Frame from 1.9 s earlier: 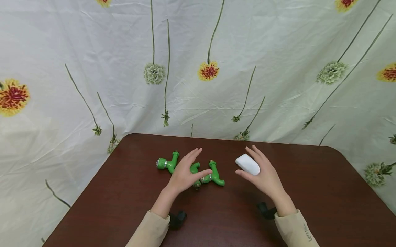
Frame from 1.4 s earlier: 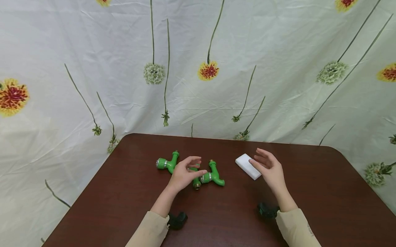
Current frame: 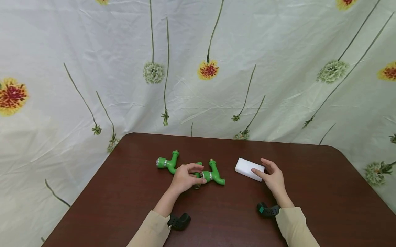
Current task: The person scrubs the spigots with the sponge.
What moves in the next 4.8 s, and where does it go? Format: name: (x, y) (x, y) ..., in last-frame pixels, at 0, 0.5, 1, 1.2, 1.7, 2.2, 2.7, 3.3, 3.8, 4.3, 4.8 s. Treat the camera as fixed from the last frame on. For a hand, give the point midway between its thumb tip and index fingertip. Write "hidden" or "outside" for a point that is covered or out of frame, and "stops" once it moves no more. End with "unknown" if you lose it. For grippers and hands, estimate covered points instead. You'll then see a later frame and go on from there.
white sponge block: (249, 169) (250, 169) (248, 169) (249, 168) (250, 164) (249, 157) (245, 153) (230, 164) (246, 151) (231, 160) (247, 150)
green spigot with chrome cap: (213, 175) (214, 175) (214, 175) (213, 175) (212, 175) (211, 169) (217, 164) (221, 162) (224, 164) (222, 168) (224, 165)
left hand: (197, 173) (198, 175) (199, 176) (199, 174) (197, 174) (197, 169) (201, 166) (206, 166) stops
right hand: (249, 163) (247, 166) (245, 169) (245, 169) (245, 165) (244, 160) (241, 157) (228, 168) (241, 156) (228, 165) (241, 155)

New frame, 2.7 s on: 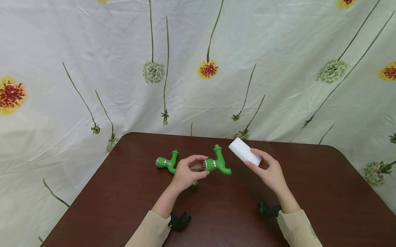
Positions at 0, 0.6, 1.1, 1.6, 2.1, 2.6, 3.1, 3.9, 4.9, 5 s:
white sponge block: (245, 153) (230, 164) (246, 151) (231, 159) (247, 150) (229, 163) (244, 156) (243, 157) (234, 158) (231, 160)
right hand: (241, 156) (228, 168) (240, 156) (228, 165) (241, 155) (226, 169) (240, 160) (238, 159) (232, 164) (229, 166)

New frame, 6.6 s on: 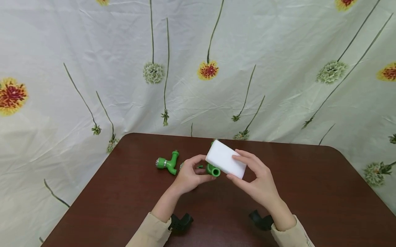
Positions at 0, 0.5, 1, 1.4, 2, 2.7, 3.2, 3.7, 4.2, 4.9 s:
white sponge block: (226, 160) (238, 152) (228, 161) (237, 154) (241, 153) (243, 153) (241, 153) (230, 157) (234, 155) (245, 148)
green spigot with chrome cap: (213, 167) (214, 161) (212, 165) (215, 161) (217, 161) (217, 157) (213, 157) (212, 162) (213, 161) (216, 162)
left hand: (207, 168) (206, 168) (206, 168) (207, 168) (205, 166) (201, 160) (200, 157) (204, 162) (205, 162) (208, 164)
right hand: (224, 167) (234, 159) (225, 170) (233, 163) (237, 160) (238, 159) (237, 160) (227, 163) (228, 161) (239, 156)

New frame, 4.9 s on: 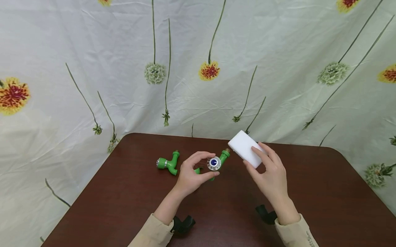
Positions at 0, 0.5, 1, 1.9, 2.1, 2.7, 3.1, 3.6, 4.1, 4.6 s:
white sponge block: (246, 149) (247, 152) (234, 160) (232, 161) (233, 161) (227, 161) (239, 155) (226, 164) (240, 155) (227, 164)
green spigot with chrome cap: (217, 163) (220, 166) (216, 166) (211, 163) (212, 162) (210, 163) (213, 161) (208, 163) (212, 161) (209, 163)
right hand: (240, 156) (240, 158) (230, 166) (229, 168) (230, 167) (224, 169) (233, 162) (223, 171) (236, 161) (225, 170)

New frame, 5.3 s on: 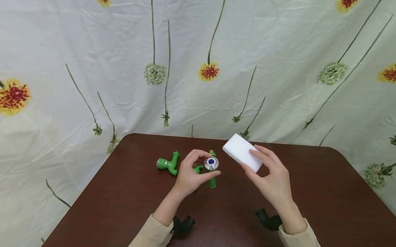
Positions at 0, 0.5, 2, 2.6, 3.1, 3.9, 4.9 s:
white sponge block: (243, 153) (236, 157) (233, 159) (240, 153) (247, 150) (239, 157) (233, 158)
green spigot with chrome cap: (212, 166) (212, 169) (209, 159) (212, 158) (215, 159) (218, 163) (213, 160)
left hand: (207, 165) (210, 167) (199, 161) (199, 157) (199, 158) (208, 167) (204, 158)
right hand: (239, 159) (232, 164) (226, 165) (234, 160) (238, 158) (233, 162) (227, 165)

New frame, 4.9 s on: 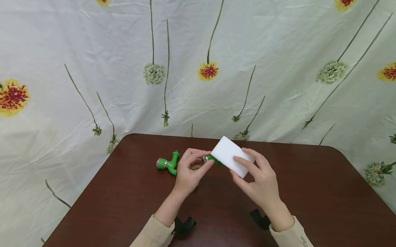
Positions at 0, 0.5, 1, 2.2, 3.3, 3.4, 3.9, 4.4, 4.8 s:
white sponge block: (232, 157) (232, 156) (232, 157) (229, 158) (235, 160) (243, 155) (238, 154) stops
green spigot with chrome cap: (212, 159) (214, 162) (218, 163) (209, 156) (210, 147) (211, 147) (216, 152) (214, 160) (210, 160)
left hand: (204, 158) (205, 162) (205, 161) (201, 156) (193, 151) (193, 151) (198, 154) (201, 157) (203, 160)
right hand: (227, 164) (225, 164) (224, 165) (223, 166) (231, 165) (237, 161) (231, 161) (228, 163) (228, 164)

